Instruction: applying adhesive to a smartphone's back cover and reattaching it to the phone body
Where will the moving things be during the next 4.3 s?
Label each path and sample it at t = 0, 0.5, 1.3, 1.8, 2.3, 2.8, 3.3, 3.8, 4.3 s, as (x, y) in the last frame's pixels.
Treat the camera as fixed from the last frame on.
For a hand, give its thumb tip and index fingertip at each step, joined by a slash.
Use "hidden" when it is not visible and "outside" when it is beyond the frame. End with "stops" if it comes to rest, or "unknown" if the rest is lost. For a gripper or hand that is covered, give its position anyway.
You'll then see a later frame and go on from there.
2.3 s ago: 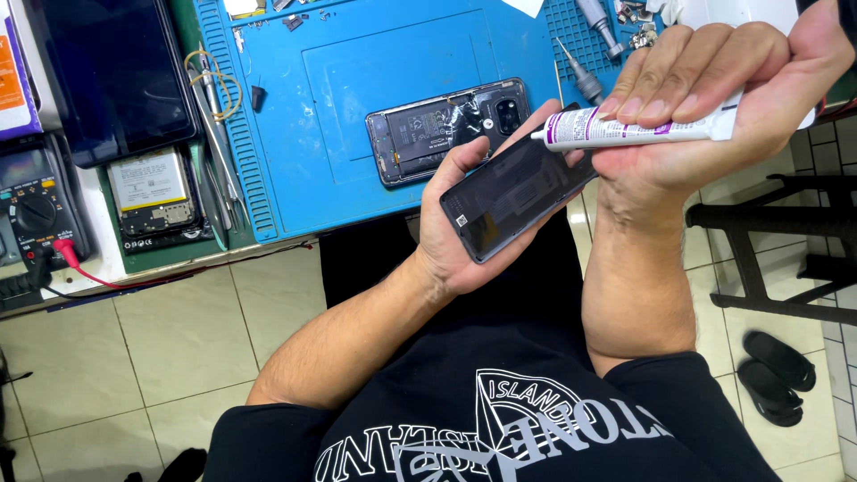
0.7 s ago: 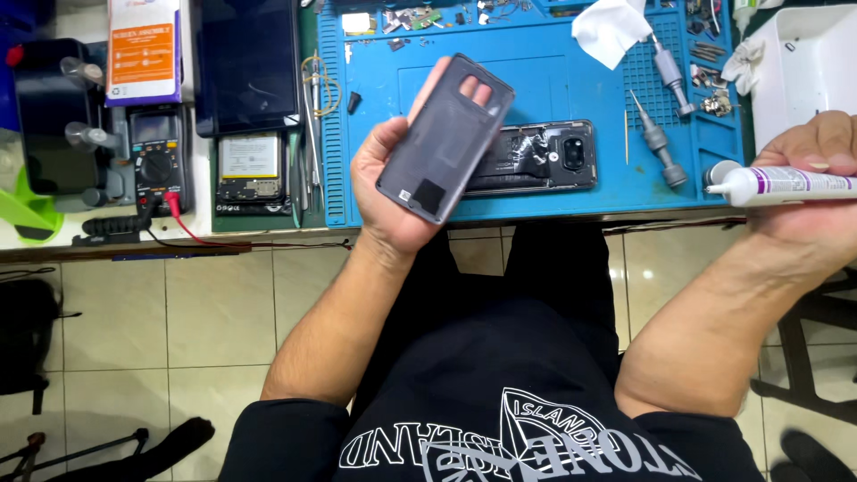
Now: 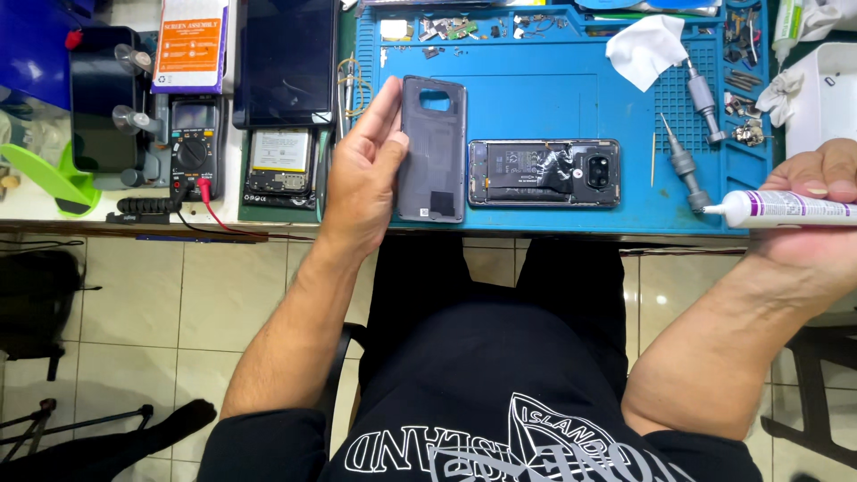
white and purple adhesive tube: (793, 210) (782, 205) (762, 194) stops
left hand: (402, 131)/(392, 81) (393, 103)/(379, 94) (620, 210)/(634, 202) (630, 202)/(632, 213) (633, 205)/(641, 209) (633, 210)/(641, 212) (633, 206)/(640, 213) (633, 210)/(637, 219) (632, 210)/(636, 219)

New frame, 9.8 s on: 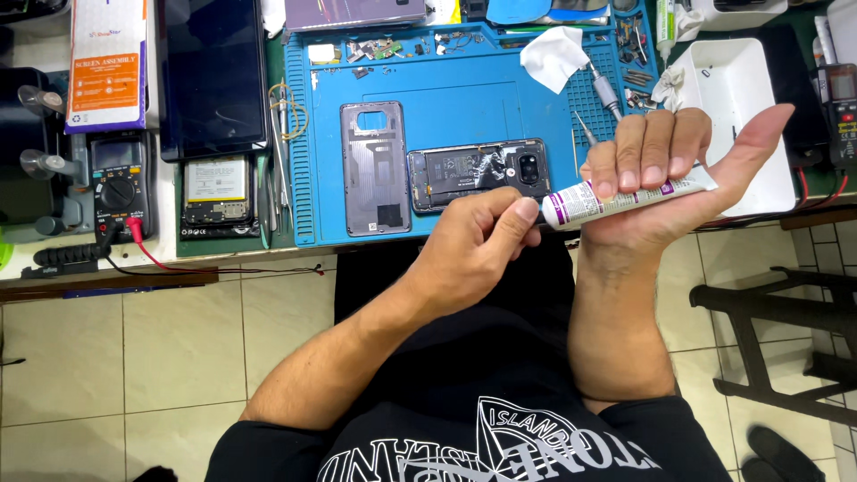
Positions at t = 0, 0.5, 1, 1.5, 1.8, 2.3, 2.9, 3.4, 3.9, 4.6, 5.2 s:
phone back cover: (375, 167) (375, 167) (375, 167) (375, 167) (373, 160) (363, 159) (385, 145) (500, 109) (520, 142) (486, 155) (479, 173)
white and purple adhesive tube: (625, 195) (597, 192) (394, 78) (300, 96) (292, 102) stops
small black tube cap: (538, 218) (514, 217) (416, 191) (333, 169) (289, 157) stops
left hand: (528, 199)/(526, 239) (508, 220)/(510, 232) (359, 160)/(358, 177) (334, 146)/(289, 132) (434, 212)/(339, 141) (395, 211)/(328, 147) (390, 200)/(332, 140) (457, 178)/(433, 80) (435, 135)/(525, 185) (460, 211)/(448, 128) (464, 214)/(461, 140)
right hand: (784, 126)/(673, 177) (734, 116)/(636, 171) (479, 40)/(449, 46) (426, 112)/(408, 103) (415, 109)/(394, 90) (413, 119)/(390, 100) (425, 119)/(414, 65) (534, 129)/(538, 2) (574, 171)/(551, 10) (603, 116)/(589, 104) (571, 154)/(565, 138)

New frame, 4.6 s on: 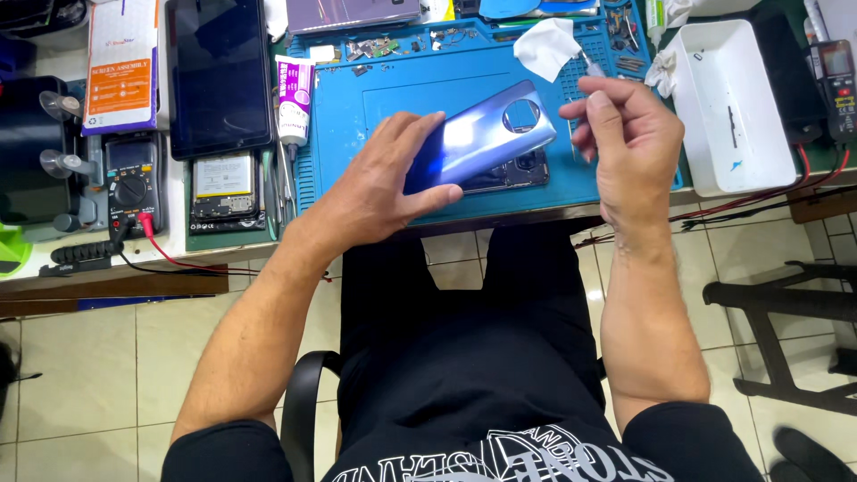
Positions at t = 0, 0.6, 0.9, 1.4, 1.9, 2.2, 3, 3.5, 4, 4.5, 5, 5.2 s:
phone back cover: (479, 139) (475, 158) (477, 158) (478, 159) (479, 159) (477, 160) (477, 161) (471, 159) (462, 159) (472, 159) (458, 159) (458, 160)
smartphone body: (489, 175) (489, 175) (489, 175) (489, 175) (489, 175) (489, 175) (477, 162) (470, 160) (460, 159) (470, 160) (456, 159) (456, 161)
left hand: (456, 192)/(441, 115) (461, 199)/(456, 128) (462, 199)/(457, 129) (464, 200)/(460, 129) (463, 203)/(460, 127) (464, 204)/(460, 126) (466, 181)/(456, 127) (491, 173)/(476, 118) (447, 183)/(431, 127) (487, 180)/(473, 121) (441, 184)/(424, 126) (436, 186)/(421, 129)
right hand: (591, 93)/(577, 83) (564, 136)/(557, 121) (558, 139)/(550, 125) (552, 144)/(546, 127) (546, 153)/(542, 126) (543, 163)/(536, 128) (530, 172)/(522, 133) (499, 170)/(489, 124) (503, 176)/(488, 125) (496, 177)/(481, 127) (501, 180)/(489, 127) (508, 177)/(495, 127)

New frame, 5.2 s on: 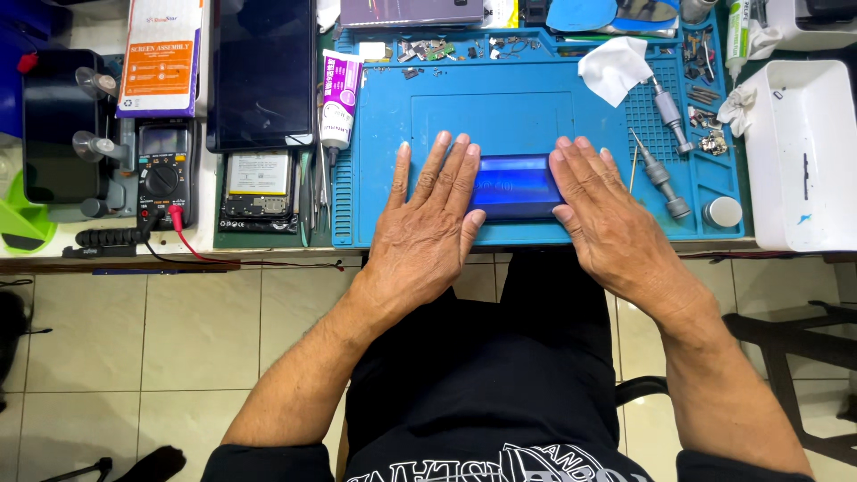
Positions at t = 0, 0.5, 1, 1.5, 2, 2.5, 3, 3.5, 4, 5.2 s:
phone back cover: (509, 186) (521, 184) (526, 184) (529, 195) hidden hidden hidden hidden hidden hidden
smartphone body: (509, 189) (521, 187) (526, 186) (530, 192) (520, 165) (516, 166) (509, 156) stops
left hand: (483, 211)/(475, 149) (513, 212)/(510, 148) (505, 212)/(503, 148) (507, 197)/(497, 178) (490, 196)/(501, 177) (517, 231)/(510, 191) (513, 217)/(504, 191) (495, 233)/(459, 199) (497, 241)/(470, 190) (513, 222)/(476, 158)
right hand: (559, 208)/(553, 154) (547, 215)/(544, 154) (551, 219)/(551, 151) (547, 225)/(551, 152) (554, 177)/(575, 122) (530, 147)/(559, 91) (519, 158)/(542, 124) (487, 179)/(488, 126) (487, 183)/(488, 125) (492, 185)/(493, 127)

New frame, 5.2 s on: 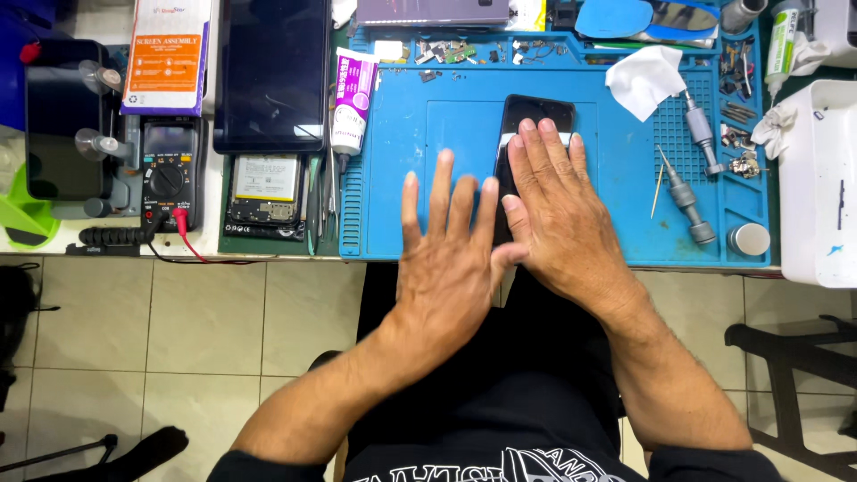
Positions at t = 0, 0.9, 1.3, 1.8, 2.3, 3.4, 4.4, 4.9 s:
left hand: (530, 241)/(494, 173) (536, 211)/(499, 144) (541, 160)/(507, 102) (540, 171)/(505, 117) (534, 174)/(502, 123) (531, 150)/(505, 115) (527, 219)/(493, 170) (532, 214)/(491, 164)

